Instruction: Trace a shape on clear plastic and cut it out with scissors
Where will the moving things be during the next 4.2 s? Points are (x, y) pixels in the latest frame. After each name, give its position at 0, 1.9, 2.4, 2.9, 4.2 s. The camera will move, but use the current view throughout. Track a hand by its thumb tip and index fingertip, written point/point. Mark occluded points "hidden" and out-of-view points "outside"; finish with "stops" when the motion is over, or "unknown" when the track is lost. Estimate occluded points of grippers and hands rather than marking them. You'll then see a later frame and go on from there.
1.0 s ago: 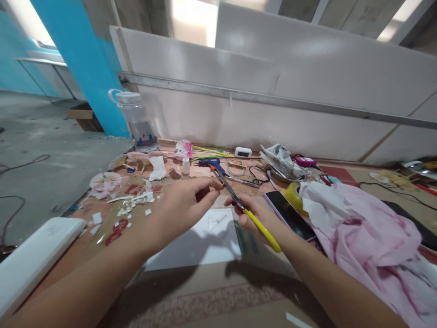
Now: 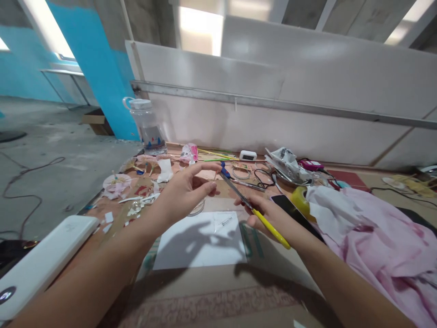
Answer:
yellow and red handled scissors: (252, 209) (249, 219) (250, 220) (251, 221) (260, 194)
small clear plastic piece with thin wire: (216, 177) (225, 197) (225, 199) (226, 199) hidden
left hand: (219, 184)/(220, 170) (230, 200)/(232, 194) (228, 201)/(233, 193) (228, 202)/(234, 195) (188, 194)/(195, 194)
right hand: (238, 220)/(235, 205) (252, 235)/(228, 220) unknown

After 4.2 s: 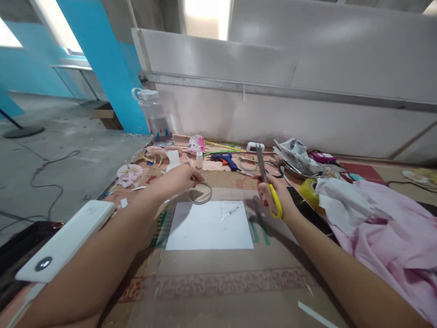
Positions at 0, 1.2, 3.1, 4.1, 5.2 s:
yellow and red handled scissors: (268, 184) (269, 177) (260, 186) (249, 189) (247, 192)
left hand: (196, 183)/(203, 183) (206, 189)/(204, 194) (225, 175)/(227, 180) stops
right hand: (257, 182)/(252, 180) (265, 173)/(257, 176) (251, 189)/(248, 182) (239, 196)/(232, 188) (237, 197)/(230, 192)

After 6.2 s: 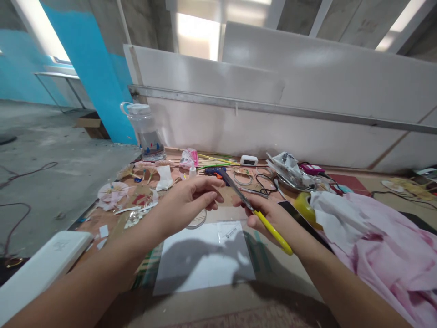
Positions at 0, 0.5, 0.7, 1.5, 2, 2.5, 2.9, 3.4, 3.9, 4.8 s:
yellow and red handled scissors: (251, 217) (254, 217) (253, 222) (249, 224) (251, 225) (250, 226) (250, 226) (248, 225) (255, 195) (243, 201)
small clear plastic piece with thin wire: (221, 189) (215, 182) (217, 191) (221, 201) (221, 203) (221, 204) (221, 204) (219, 205) hidden hidden
left hand: (218, 194)/(224, 189) (215, 189)/(219, 175) (220, 198)/(226, 181) (225, 206)/(231, 194) (221, 212)/(231, 197) (220, 213)/(233, 199) (222, 213)/(232, 200) (221, 212)/(231, 197) (190, 206)/(196, 208) (195, 213)/(193, 219)

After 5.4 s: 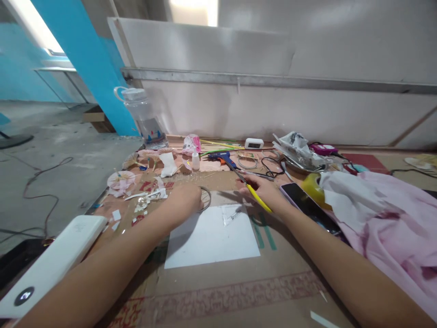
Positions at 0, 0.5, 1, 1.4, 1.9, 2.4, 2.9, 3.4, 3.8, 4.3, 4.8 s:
yellow and red handled scissors: (247, 185) (255, 176) (258, 185) (262, 183) (270, 188) (251, 202) (251, 202) (250, 201) (250, 202) (250, 202) (261, 194)
small clear plastic piece with thin wire: hidden hidden (234, 202) (240, 199) (228, 175) (222, 171) (224, 176) (223, 176) (223, 176) (223, 179) (209, 161)
left hand: (197, 202)/(195, 205) (212, 191)/(210, 194) (226, 206)/(226, 210) (237, 201)/(239, 205) (224, 185)/(226, 187) (216, 175)/(222, 179) (218, 179)/(225, 182) (215, 180)/(224, 184) (216, 179)/(224, 184) (217, 181)/(223, 186) (209, 169)/(217, 151)
right hand: (239, 190)/(237, 185) (242, 181)/(243, 172) (235, 197)/(237, 177) (238, 194)/(241, 176) (263, 203)/(248, 186) (243, 215)/(232, 197) (240, 213)/(232, 198) (237, 212)/(232, 199) (239, 213)/(232, 200) (234, 210)/(235, 200) (252, 209)/(241, 190)

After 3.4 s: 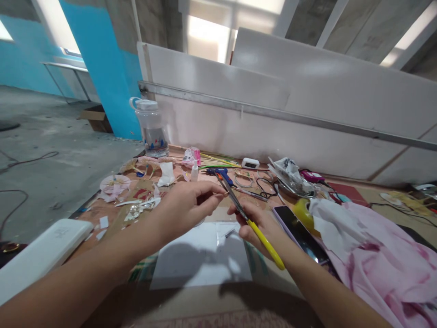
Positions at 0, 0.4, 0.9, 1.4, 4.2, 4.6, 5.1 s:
yellow and red handled scissors: (248, 220) (248, 221) (248, 221) (259, 214) (250, 229) stops
small clear plastic piece with thin wire: (225, 193) (225, 193) (225, 196) (215, 177) (223, 202) stops
left hand: (218, 196)/(225, 201) (219, 195)/(225, 200) (219, 198)/(224, 202) (215, 185)/(222, 169) (224, 210)/(236, 196) (225, 211)/(237, 198) (223, 212)/(233, 198)
right hand: (237, 231)/(229, 217) (238, 231)/(229, 217) (234, 228)/(233, 218) (251, 229)/(238, 208) (244, 250)/(226, 226) (243, 251)/(227, 226) (237, 245)/(231, 226)

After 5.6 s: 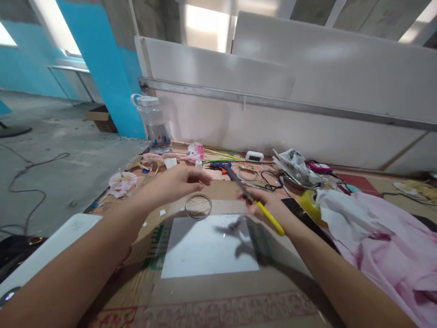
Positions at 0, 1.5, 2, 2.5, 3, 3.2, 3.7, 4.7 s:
yellow and red handled scissors: (255, 201) (260, 188) (259, 189) (259, 188) (259, 205) (256, 213) stops
left hand: (206, 190)/(213, 187) (197, 209)/(195, 215) (196, 199)/(197, 205) (219, 189)/(215, 195) (223, 189)/(222, 194) (222, 187)/(224, 189) (223, 191)/(233, 196) (224, 190)/(229, 195)
right hand: (242, 205)/(239, 198) (254, 184)/(248, 185) (252, 184)/(247, 185) (250, 185)/(246, 186) (247, 212)/(239, 198) (246, 223)/(234, 205) (245, 222)/(234, 210) (239, 218)/(239, 214)

